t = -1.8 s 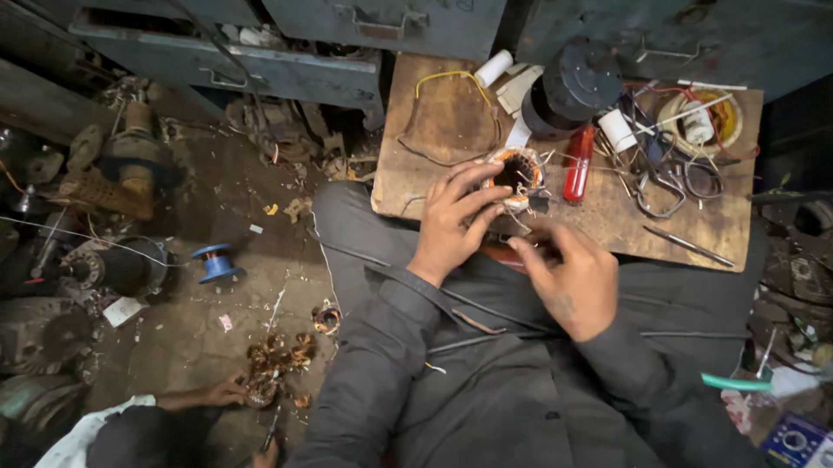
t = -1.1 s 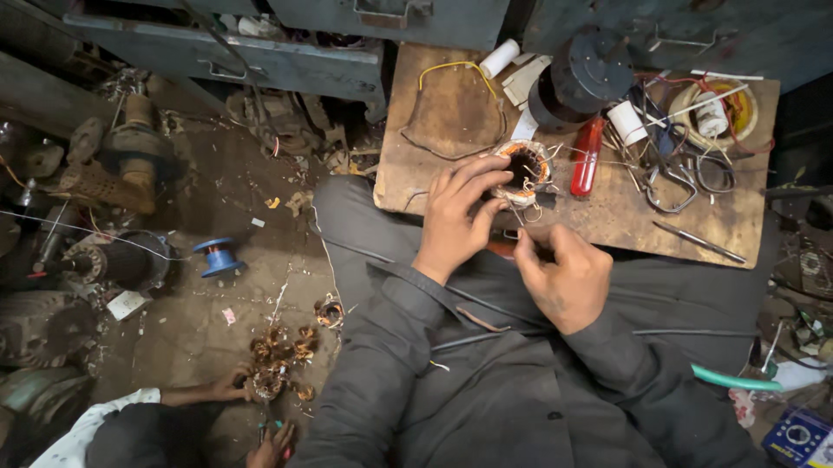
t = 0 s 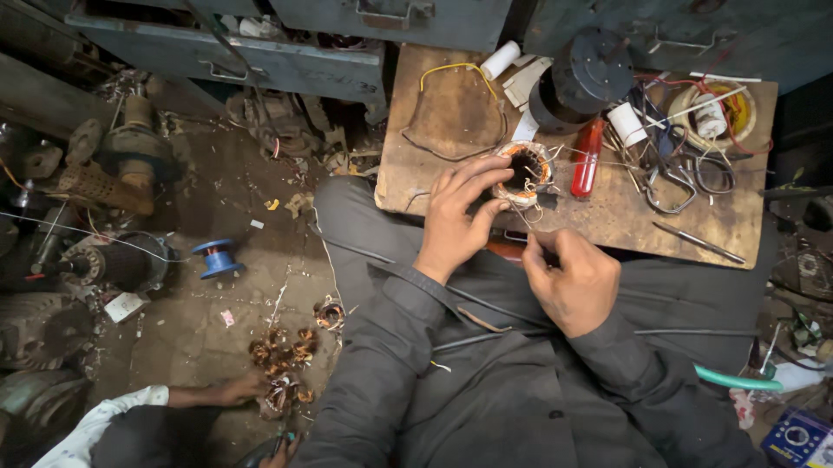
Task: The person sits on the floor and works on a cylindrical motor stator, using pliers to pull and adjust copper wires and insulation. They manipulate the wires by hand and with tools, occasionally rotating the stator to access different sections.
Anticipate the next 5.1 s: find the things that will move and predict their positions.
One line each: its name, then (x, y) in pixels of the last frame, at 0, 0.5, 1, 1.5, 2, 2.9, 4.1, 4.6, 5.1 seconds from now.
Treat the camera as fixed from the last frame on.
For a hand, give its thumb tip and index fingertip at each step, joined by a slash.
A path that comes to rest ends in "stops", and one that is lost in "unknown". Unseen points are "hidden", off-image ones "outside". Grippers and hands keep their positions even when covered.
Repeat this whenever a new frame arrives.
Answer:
left hand: (503, 203)/(509, 171) (482, 198)/(488, 156) (499, 202)/(488, 158) (494, 206)/(487, 162) (488, 204)/(481, 164) (497, 195)/(493, 198) (484, 195)/(483, 178) stops
right hand: (530, 240)/(546, 247) (547, 224)/(561, 218) (558, 211)/(573, 195) (549, 201)/(552, 173) (554, 203)/(548, 176) (549, 204)/(544, 176) (522, 177)/(526, 167) (522, 179)/(523, 169) (520, 182)/(521, 173)

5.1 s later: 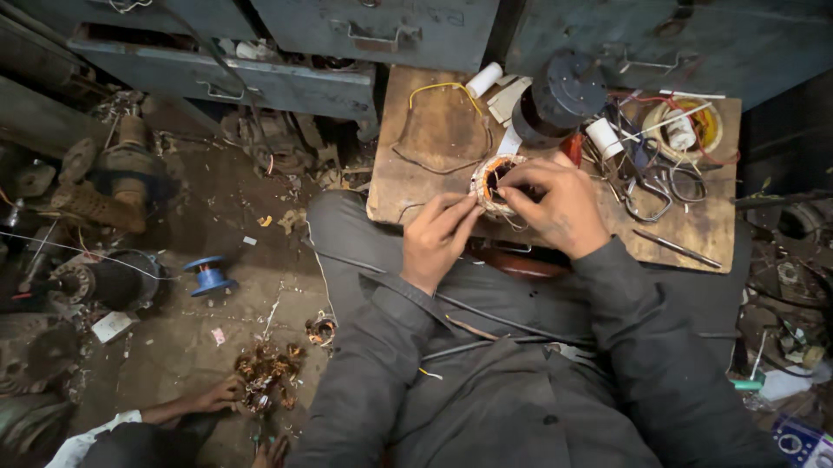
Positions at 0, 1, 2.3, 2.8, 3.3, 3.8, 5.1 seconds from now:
left hand: (477, 209)/(473, 193) (480, 212)/(471, 211) (481, 217)/(458, 154) (503, 225)/(475, 162) (487, 215)/(489, 204) (454, 202)/(445, 197) (477, 210)/(464, 165)
right hand: (505, 194)/(506, 185) (501, 196)/(503, 187) (501, 225)/(518, 207) (518, 248)/(533, 241) (543, 278)/(557, 274) (498, 230)/(509, 218) (586, 229)/(586, 206)

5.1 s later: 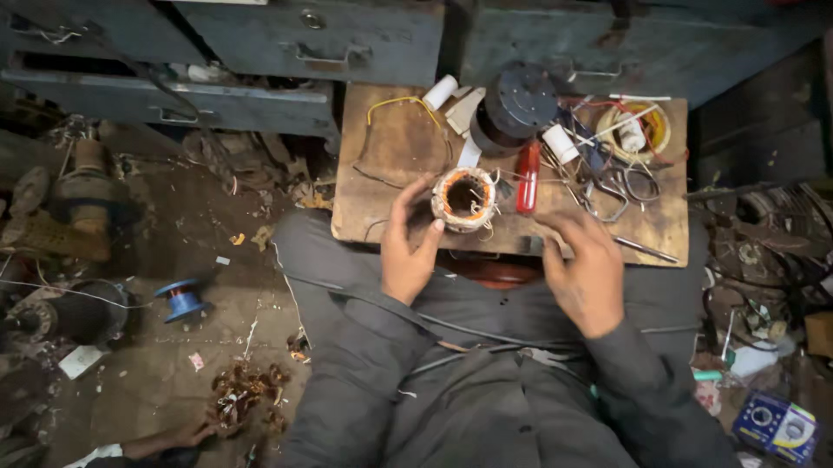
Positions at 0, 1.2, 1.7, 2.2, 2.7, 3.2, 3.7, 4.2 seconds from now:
small gray sandpaper scrap: hidden (558, 184) (561, 189) (563, 193) (565, 196) stops
left hand: (441, 225)/(423, 181) (493, 242)/(501, 225) (538, 190)/(532, 184) (538, 191)/(528, 173) (545, 195)/(549, 182) stops
right hand: (546, 237)/(543, 215) (559, 187)/(562, 177) (577, 191)/(578, 200) (574, 198)/(576, 179) (564, 197)/(580, 193) (571, 197)/(570, 186) (564, 202)/(575, 200) (568, 202)/(577, 198)

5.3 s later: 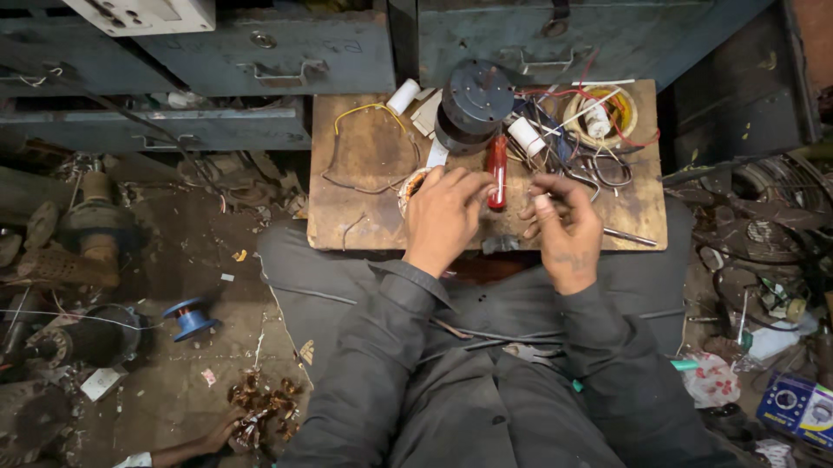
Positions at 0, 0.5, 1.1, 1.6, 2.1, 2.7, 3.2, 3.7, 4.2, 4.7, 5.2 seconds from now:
left hand: (490, 190)/(492, 181) (490, 189)/(491, 180) (491, 188)/(491, 180) (488, 191)/(490, 182) (490, 188)/(490, 181) (485, 189)/(489, 181) (488, 189)/(489, 182) (513, 199)/(518, 175) (533, 195)/(536, 185) (544, 208)/(546, 190) (570, 298)/(592, 284)
right hand: (538, 199)/(539, 183) (524, 203)/(541, 206) (527, 202)/(546, 203) (539, 203)/(537, 199) (533, 206)/(536, 199) (544, 211)/(540, 205) (524, 211)/(535, 196) (538, 205)/(539, 198) (542, 197)/(551, 193) (563, 188)/(572, 181) (481, 206)/(494, 180)

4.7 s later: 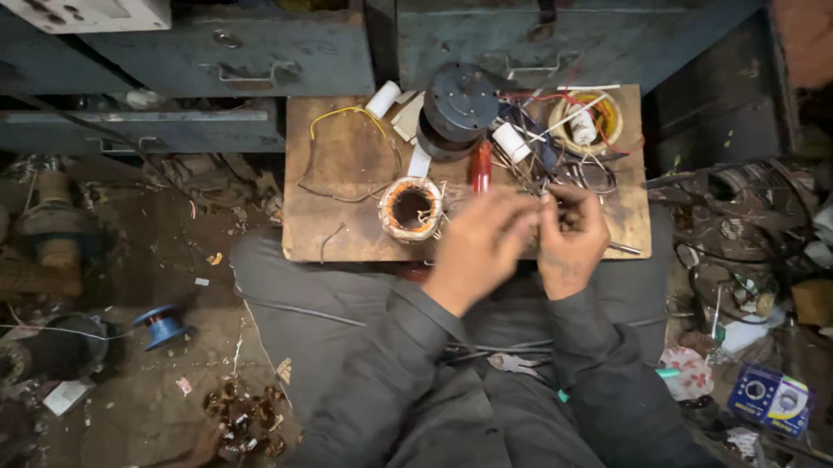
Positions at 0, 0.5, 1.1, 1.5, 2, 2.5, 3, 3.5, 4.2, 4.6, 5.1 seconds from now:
copper-wound motor stator: (411, 209) (411, 209) (401, 208) (405, 210) (401, 207) (390, 210) (394, 210) (397, 209) (375, 221) stops
left hand: (529, 221)/(530, 203) (556, 317)/(579, 304) (452, 197)/(459, 169) (451, 191)/(465, 169) (470, 192)/(479, 170) (368, 190)/(369, 168) (433, 233)/(424, 204) (444, 235)/(435, 208) (490, 281)/(510, 265) (539, 361)/(547, 297) (330, 231)/(324, 198)
right hand: (547, 196)/(556, 189) (465, 216)/(477, 189) (476, 211)/(479, 208) (477, 210)/(479, 201) (474, 215)/(478, 201) (477, 209)/(478, 202) (451, 222)/(452, 203) (498, 197)/(507, 187) (589, 239)/(599, 223) (563, 311)/(568, 287) (532, 204)/(531, 188)

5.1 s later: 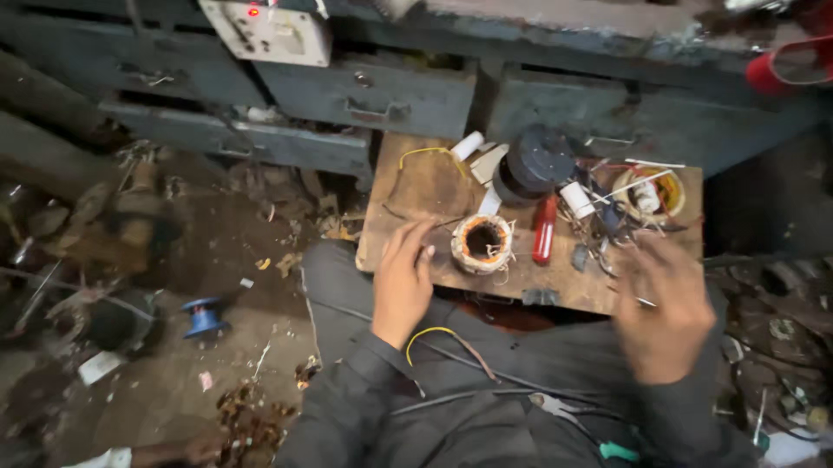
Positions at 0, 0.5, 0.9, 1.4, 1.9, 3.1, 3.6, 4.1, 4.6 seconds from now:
left hand: (430, 249)/(433, 219) (454, 248)/(446, 243) (442, 250)/(439, 244) (453, 253)/(452, 243) (453, 254)/(451, 247) (477, 261)/(473, 260) (472, 265)/(470, 258) (468, 267)/(466, 261) (448, 262)/(449, 258)
right hand: (625, 262)/(630, 247) (479, 265)/(479, 239) (496, 247)/(499, 237) (496, 248)/(502, 241) (492, 239)/(500, 231) (503, 229)/(513, 223) (509, 231)/(518, 222) (514, 231)/(522, 224) (541, 265)/(569, 252)

